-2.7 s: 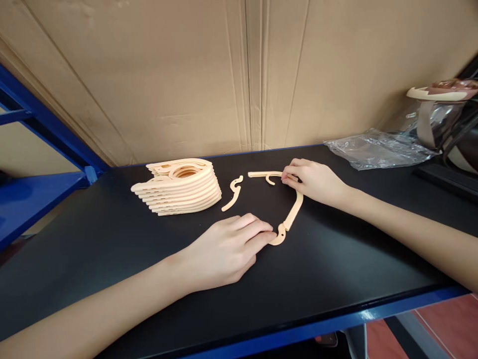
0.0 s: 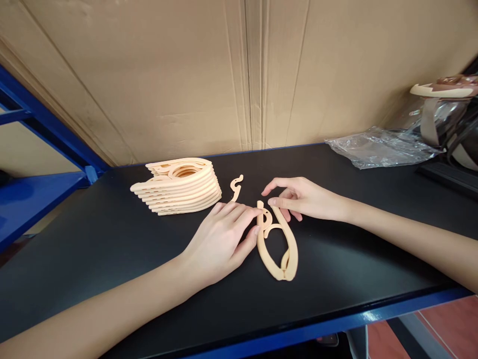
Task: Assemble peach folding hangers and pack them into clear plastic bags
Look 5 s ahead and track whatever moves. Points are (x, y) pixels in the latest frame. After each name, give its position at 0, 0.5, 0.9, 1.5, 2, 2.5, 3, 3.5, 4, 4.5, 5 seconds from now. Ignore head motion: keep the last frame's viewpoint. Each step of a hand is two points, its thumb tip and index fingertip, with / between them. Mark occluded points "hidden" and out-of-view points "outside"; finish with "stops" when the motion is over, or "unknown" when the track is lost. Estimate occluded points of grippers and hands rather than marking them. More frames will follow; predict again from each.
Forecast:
peach folding hanger: (277, 242) (271, 242) (267, 237) (266, 220) (269, 206) (269, 207) (268, 209) (264, 209) (254, 214) (251, 209) (247, 204)
small peach hanger hook piece: (236, 189) (236, 189) (236, 189) (236, 189) (236, 193) (235, 191) (263, 191) (289, 173) (264, 191) (267, 196) (275, 192)
left hand: (258, 226)/(264, 217) (260, 233)/(268, 230) (263, 234)/(266, 221) (259, 227)/(254, 202) (218, 214)/(228, 213) (228, 213)/(232, 216) (254, 228)/(265, 230) (265, 242)/(274, 231) (261, 233)/(259, 235) (253, 222)/(249, 228) (247, 213)/(244, 222)
right hand: (269, 203)/(264, 200) (273, 217)/(278, 217) (275, 232)/(303, 228) (270, 202)/(271, 199) (275, 191)/(276, 190) (274, 191)/(275, 193) (269, 188)/(268, 201) (287, 163)/(290, 168) (270, 191)/(272, 204) (269, 200)/(278, 208) (273, 190)/(284, 204)

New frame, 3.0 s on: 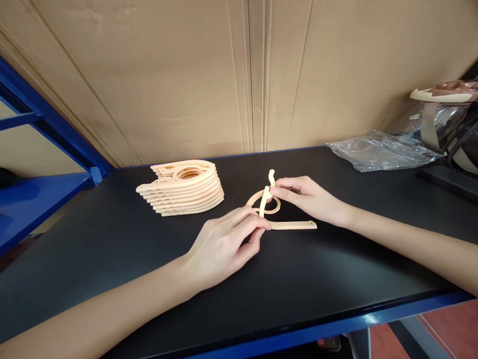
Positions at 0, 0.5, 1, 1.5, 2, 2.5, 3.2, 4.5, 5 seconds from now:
peach folding hanger: (270, 210) (266, 211) (256, 215) (254, 211) (250, 206) stops
small peach hanger hook piece: (267, 192) (292, 175) (267, 193) (270, 198) (278, 194) (279, 195) (276, 200) (275, 202) (276, 198)
left hand: (258, 229)/(268, 232) (268, 244)/(277, 232) (264, 234)/(262, 237) (256, 223)/(252, 230) (251, 215)/(248, 223) (252, 215)/(248, 224) (254, 218)/(261, 207) (256, 219)/(259, 218) (255, 216)/(260, 211)
right hand: (272, 191)/(270, 203) (289, 166)/(293, 171) (272, 193)/(274, 206) (272, 202)/(280, 210) (276, 192)/(287, 205) (273, 202)/(289, 207) (272, 205)/(287, 211) (267, 209)/(286, 210) (266, 207)/(289, 207)

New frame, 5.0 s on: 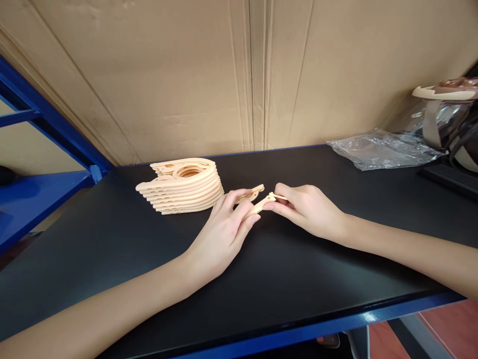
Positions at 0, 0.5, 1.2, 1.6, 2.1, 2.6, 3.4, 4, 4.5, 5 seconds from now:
peach folding hanger: (252, 204) (252, 206) (253, 208) (255, 210) (257, 213) (256, 210) (264, 205) (265, 205) (264, 208) (260, 210)
small peach hanger hook piece: (276, 196) (277, 201) (276, 206) (276, 207) (278, 212) (290, 201) (295, 175) (297, 172) (275, 188) (263, 212)
left hand: (255, 215)/(260, 210) (256, 216)/(258, 219) (258, 218)/(260, 222) (258, 220)/(261, 224) (258, 221)/(259, 229) (261, 221)/(258, 210) (261, 223)/(265, 207) (262, 226)/(266, 209) (258, 226)/(262, 206) (259, 225)/(260, 200)
right hand: (266, 205)/(289, 206) (268, 207)/(289, 209) (270, 213)/(289, 209) (271, 218)/(291, 210) (270, 223)/(292, 213) (275, 210)/(287, 205) (306, 183)/(300, 186) (282, 189)/(297, 187) (276, 201)/(286, 195) (269, 233)/(272, 216)

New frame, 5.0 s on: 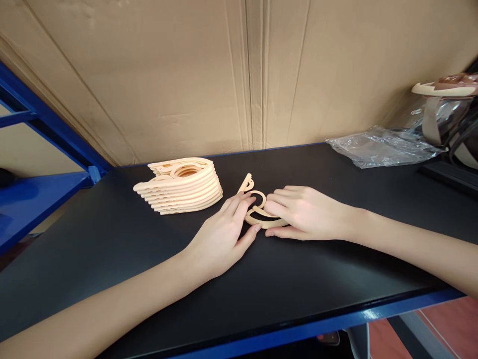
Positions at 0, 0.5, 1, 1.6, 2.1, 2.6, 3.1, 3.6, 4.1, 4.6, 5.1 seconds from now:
peach folding hanger: (258, 209) (258, 207) (256, 204) (256, 201) (256, 199) (265, 201) (269, 204) (268, 215) (269, 217) (268, 209) (266, 212)
small peach hanger hook piece: (261, 211) (260, 215) (263, 205) (266, 195) (262, 192) hidden hidden hidden hidden hidden hidden
left hand: (257, 224)/(258, 200) (257, 226)/(258, 201) (258, 225)/(260, 204) (257, 226)/(259, 205) (258, 226)/(260, 206) (264, 240)/(279, 227) (260, 231)/(271, 220) (260, 230)/(260, 205) (263, 237)/(260, 206) (259, 228)/(256, 196) (263, 234)/(259, 195)
right hand: (267, 232)/(270, 215) (269, 224)/(273, 221) (269, 223)/(274, 219) (273, 206)/(277, 197) (273, 206)/(268, 196) (268, 207)/(270, 195) (275, 197)/(268, 193) (277, 202)/(261, 205) (270, 197)/(265, 195) (271, 185)/(282, 201) (270, 191)/(277, 207)

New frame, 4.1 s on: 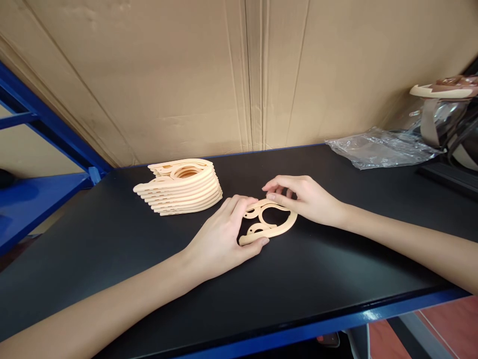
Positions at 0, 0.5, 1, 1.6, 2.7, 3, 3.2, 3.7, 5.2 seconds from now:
peach folding hanger: (268, 218) (268, 210) (266, 213) (265, 217) (176, 170) stops
clear plastic bag: (381, 150) (381, 150) (381, 150) (381, 150) (381, 150) (381, 150) (381, 150) (395, 148) (295, 182)
left hand: (262, 238)/(260, 207) (259, 229)/(256, 197) (262, 235)/(258, 196) (261, 239)/(264, 203) (179, 184)/(183, 153) (180, 184)/(182, 148) (206, 181)/(203, 136) (258, 240)/(269, 220) (247, 212)/(251, 194)
right hand: (269, 198)/(265, 196) (271, 186)/(281, 202) (270, 192)/(276, 208) (272, 188)/(269, 211) (272, 177)/(271, 196) (271, 178)/(270, 196) (272, 178)/(271, 196) (319, 160)/(327, 146) (283, 204)/(277, 212)

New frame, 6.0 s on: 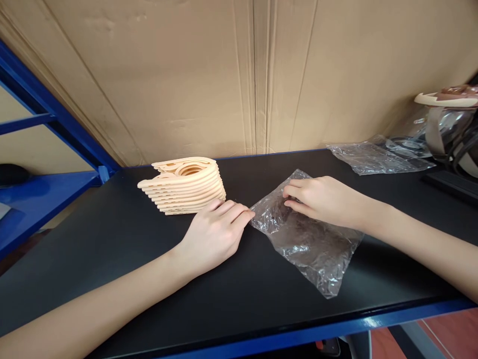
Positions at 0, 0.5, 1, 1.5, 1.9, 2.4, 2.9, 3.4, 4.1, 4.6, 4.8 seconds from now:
clear plastic bag: (310, 231) (318, 222) (317, 220) (315, 234) (316, 233) (314, 236) (318, 245) (317, 246) (298, 246) (294, 244) (294, 244)
left hand: (241, 217)/(252, 215) (235, 221)/(253, 204) (233, 218)/(251, 199) (232, 218)/(251, 198) (233, 221)/(250, 199) (247, 221)/(249, 207) (263, 281)/(248, 206) (261, 280)/(263, 204) (264, 252)/(271, 189) (168, 185)/(166, 148) (170, 184)/(165, 144)
right hand: (287, 201)/(292, 204) (278, 294)/(288, 286) (285, 294)/(280, 284) (278, 341)/(292, 310) (271, 331)/(289, 311) (272, 336)/(267, 309) (287, 201)/(287, 203) (288, 200)/(285, 200) (279, 212)/(274, 200) (276, 212)/(270, 203) (276, 212)/(271, 203)

